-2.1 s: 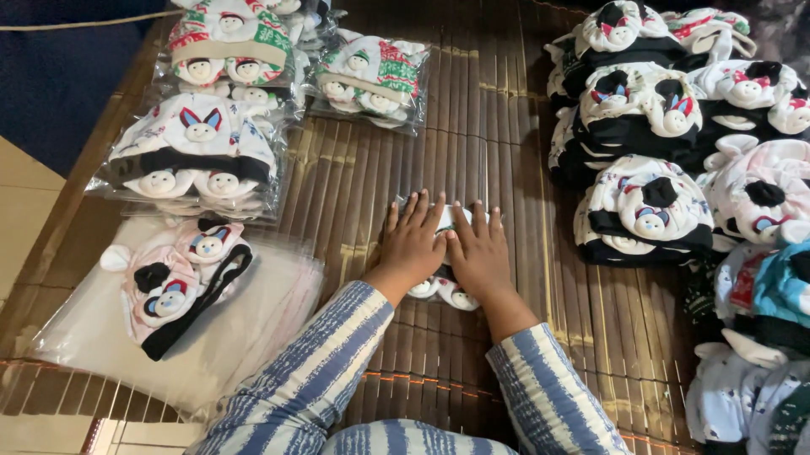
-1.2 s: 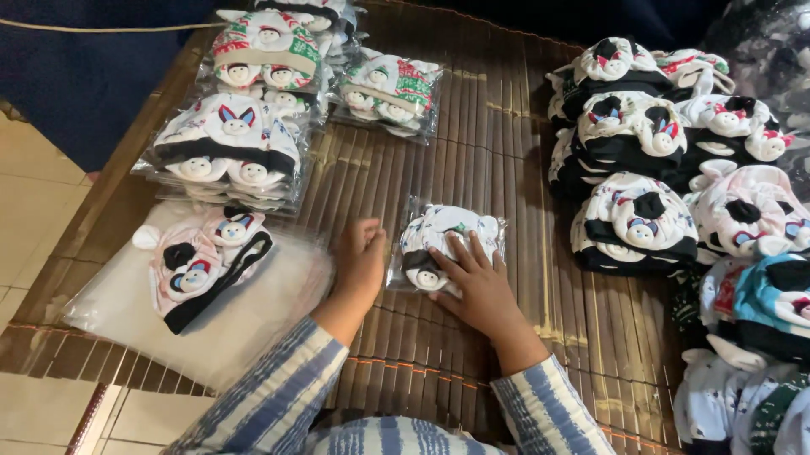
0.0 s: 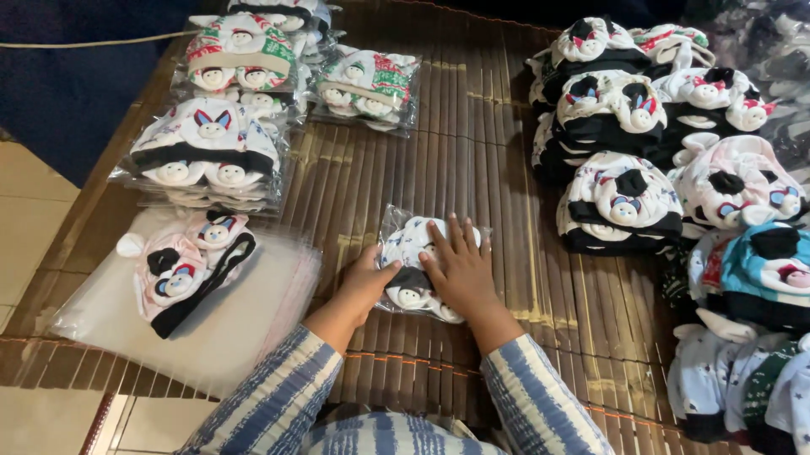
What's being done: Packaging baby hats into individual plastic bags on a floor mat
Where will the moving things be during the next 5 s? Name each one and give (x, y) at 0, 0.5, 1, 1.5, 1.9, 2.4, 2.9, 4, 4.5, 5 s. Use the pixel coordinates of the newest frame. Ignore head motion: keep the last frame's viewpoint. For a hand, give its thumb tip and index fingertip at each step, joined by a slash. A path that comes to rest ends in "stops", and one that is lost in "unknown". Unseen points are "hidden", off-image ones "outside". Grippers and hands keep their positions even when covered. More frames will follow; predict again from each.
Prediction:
bagged white baby hat set: (430, 265) (429, 269) (420, 147) (378, 77) (387, 77) (383, 70) (387, 72) (380, 73) stops
left hand: (400, 259)/(384, 246) (399, 264)/(392, 249) (385, 142)/(376, 119) (341, 66)/(333, 49) (391, 137)/(397, 94) (365, 104)/(375, 88) (358, 115)/(397, 124) (406, 170)/(430, 134) (447, 247)/(447, 210) (448, 249)/(443, 222)
right hand: (421, 256)/(430, 224) (423, 257)/(430, 228) (507, 230)/(493, 220) (497, 232)/(488, 224) (493, 234)/(485, 225) (488, 235)/(481, 228) (486, 235)/(481, 228) (474, 237)/(475, 240) (552, 231)/(542, 223) (636, 199)/(694, 212)

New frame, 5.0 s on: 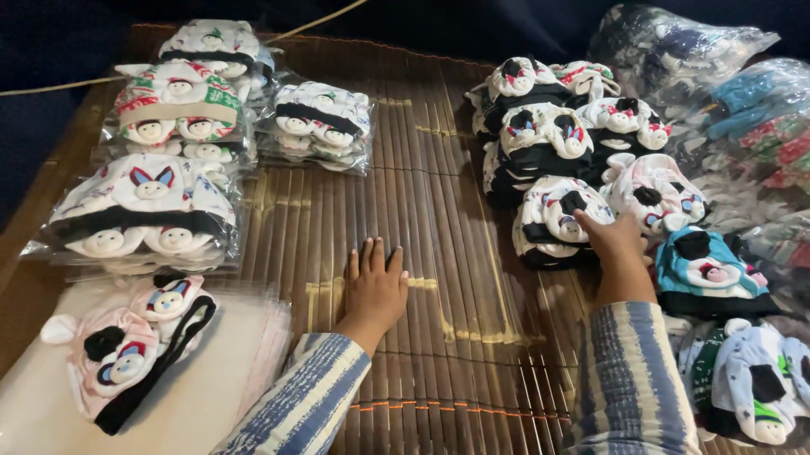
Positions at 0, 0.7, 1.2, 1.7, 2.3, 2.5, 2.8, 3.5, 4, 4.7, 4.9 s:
white baby hat with ears and black brim: (562, 214) (558, 204) (416, 233) (407, 265) (413, 266) (413, 266) (413, 266) (411, 263) (437, 255) (417, 228) (406, 244)
white baby mitten with black cuff: (571, 214) (548, 205) (425, 233) (411, 269) (364, 237) (352, 258) (352, 257) (338, 253) stops
white baby mitten with black cuff: hidden hidden hidden hidden (422, 268) (424, 265) (499, 237) (481, 258) stops
left hand: (406, 275)/(399, 249) (405, 274)/(401, 250) (364, 247)/(372, 235) (421, 297)/(411, 254) (352, 260)/(358, 228) (334, 280)/(350, 257) (351, 296)/(365, 256) (387, 270)/(392, 262) (375, 250)/(393, 235) (377, 239)/(389, 231) (376, 258)/(389, 250)
right hand: (569, 213)/(617, 220) (560, 205)/(594, 181) (428, 230)/(455, 215) (420, 280)/(448, 243) (431, 295)/(416, 264) (440, 287)/(428, 264) (507, 256)/(509, 238) (440, 283)/(431, 263) (494, 263)/(476, 244) (462, 260)/(447, 238) (448, 270)/(426, 244)

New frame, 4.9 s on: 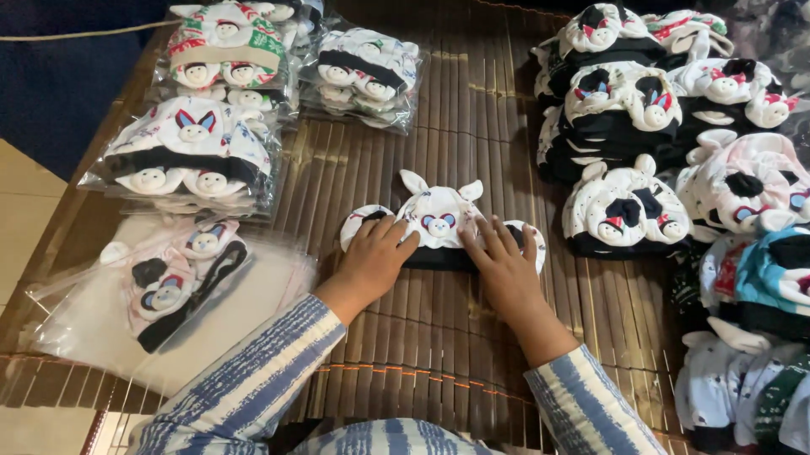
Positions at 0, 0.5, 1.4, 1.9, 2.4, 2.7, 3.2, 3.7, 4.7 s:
white baby mitten with black cuff: (528, 244) (528, 244) (515, 248) (541, 247) (539, 235) (444, 254) (474, 255) (471, 265) hidden
left hand: (405, 240)/(419, 233) (404, 246)/(414, 239) (441, 244)/(451, 237) (443, 239)/(449, 234) (442, 238)/(446, 232) (438, 224)/(447, 219) (450, 230)/(459, 218) (438, 245)/(454, 232) (430, 259)/(443, 232)
right hand: (483, 260)/(461, 230) (465, 267)/(466, 264) (495, 287)/(499, 241) (560, 254)/(566, 223) (542, 255)/(560, 234) (436, 283)/(419, 261) (456, 262)/(457, 261) (467, 280)/(461, 268) (459, 257)/(460, 244)

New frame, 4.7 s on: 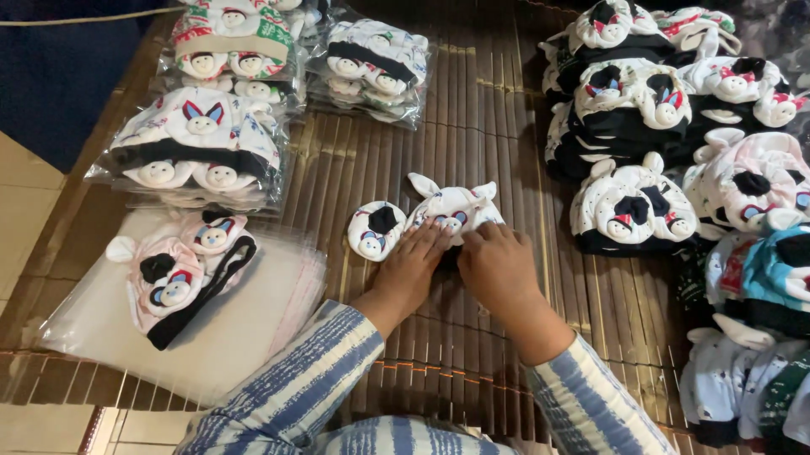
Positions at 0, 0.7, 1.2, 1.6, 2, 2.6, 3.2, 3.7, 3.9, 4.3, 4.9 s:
white baby mitten with black cuff: (376, 230) (380, 221) (503, 225) (506, 249) (473, 242) (442, 247) (431, 242) (431, 253) (432, 257) (432, 268) (432, 268)
left hand: (438, 253)/(452, 226) (431, 251)/(430, 228) (430, 259)/(442, 235) (433, 257)/(431, 246) (431, 244)/(428, 237) (425, 232)/(428, 226) (411, 237)/(418, 233) (416, 238)/(420, 236) (413, 244)/(417, 237) (409, 247)/(395, 226) (411, 253)/(402, 222)
right hand: (467, 251)/(468, 238) (375, 247)/(368, 220) (517, 242)/(519, 219) (507, 261)/(506, 235) (470, 265)/(476, 234) (436, 267)/(430, 242) (428, 262)/(433, 239) (424, 273)/(420, 248) (429, 276)/(421, 253) (476, 277)/(475, 263) (444, 276)/(445, 258)

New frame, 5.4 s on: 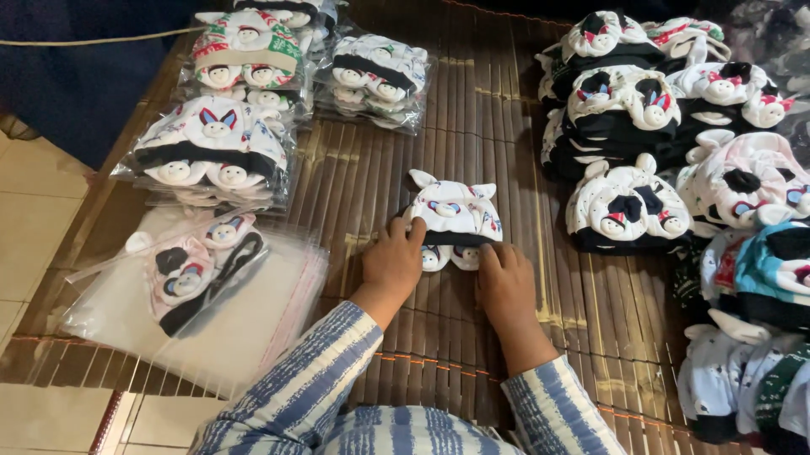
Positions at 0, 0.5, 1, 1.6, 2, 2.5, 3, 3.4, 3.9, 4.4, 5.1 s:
clear plastic bag: hidden hidden hidden hidden hidden hidden (213, 316) (211, 317) (360, 316) (365, 245) (366, 229)
left hand: (414, 245)/(413, 224) (421, 243)/(433, 244) (443, 220)/(449, 193) (446, 239)/(447, 202) (414, 260)/(418, 215) (170, 315)/(22, 293) (238, 345)/(242, 335) (237, 332)/(256, 300) (299, 320)/(276, 282) (366, 291)/(375, 255) (365, 280)/(351, 246)
right hand: (478, 259)/(481, 248) (493, 267)/(490, 257) (467, 225)/(466, 206) (454, 232)/(456, 206) (452, 235)/(454, 206) (453, 236)/(463, 205) (286, 329)/(264, 305) (293, 321)/(291, 317) (430, 295)/(427, 287) (419, 293)/(417, 284) (477, 244)/(513, 248)

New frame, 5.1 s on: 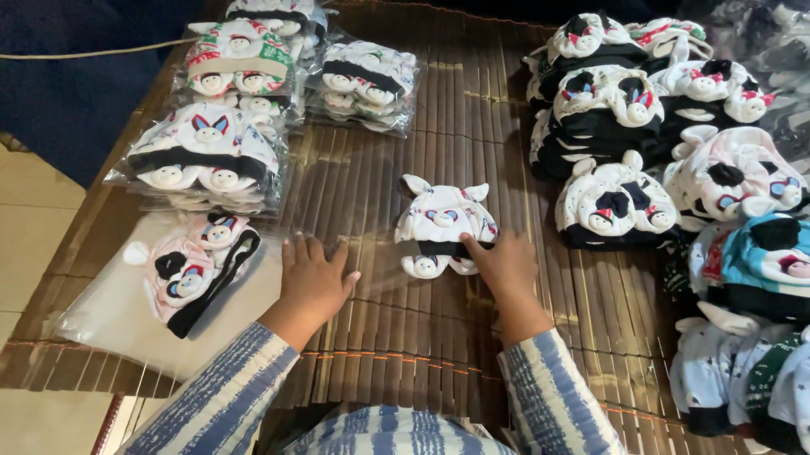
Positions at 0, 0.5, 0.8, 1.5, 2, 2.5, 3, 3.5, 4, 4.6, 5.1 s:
white baby hat with ears and black brim: (445, 221) (442, 224) (485, 228) (497, 230) (496, 232) (491, 217) (485, 223) (475, 223) (475, 223) (474, 220) (493, 217)
white baby mitten with black cuff: (424, 265) (424, 265) (466, 273) (482, 276) (484, 277) hidden hidden hidden hidden hidden hidden
white baby mitten with black cuff: (464, 265) (464, 265) (510, 268) (518, 273) (516, 273) hidden hidden hidden hidden hidden hidden
clear plastic bag: (354, 227) (349, 224) (359, 225) (359, 225) (359, 225) (359, 225) (359, 225) (358, 230) (362, 233) (366, 214) (365, 196)
left hand: (354, 277)/(340, 244) (367, 286)/(337, 241) (372, 297)/(350, 248) (471, 240)/(447, 229) (481, 245)/(452, 224) (484, 236)/(474, 219) (451, 271)/(457, 242) (345, 303)/(350, 281) (346, 300)/(353, 287) (351, 266)/(367, 261) (374, 262)/(382, 256)
right hand: (464, 239)/(500, 242) (464, 242)/(487, 229) (508, 236)/(529, 222) (510, 241)/(543, 238) (508, 248)/(541, 236) (479, 249)/(500, 221) (478, 264)/(483, 231) (475, 260)/(475, 231) (475, 259)/(475, 230) (474, 258)/(477, 227) (498, 253)/(500, 223)

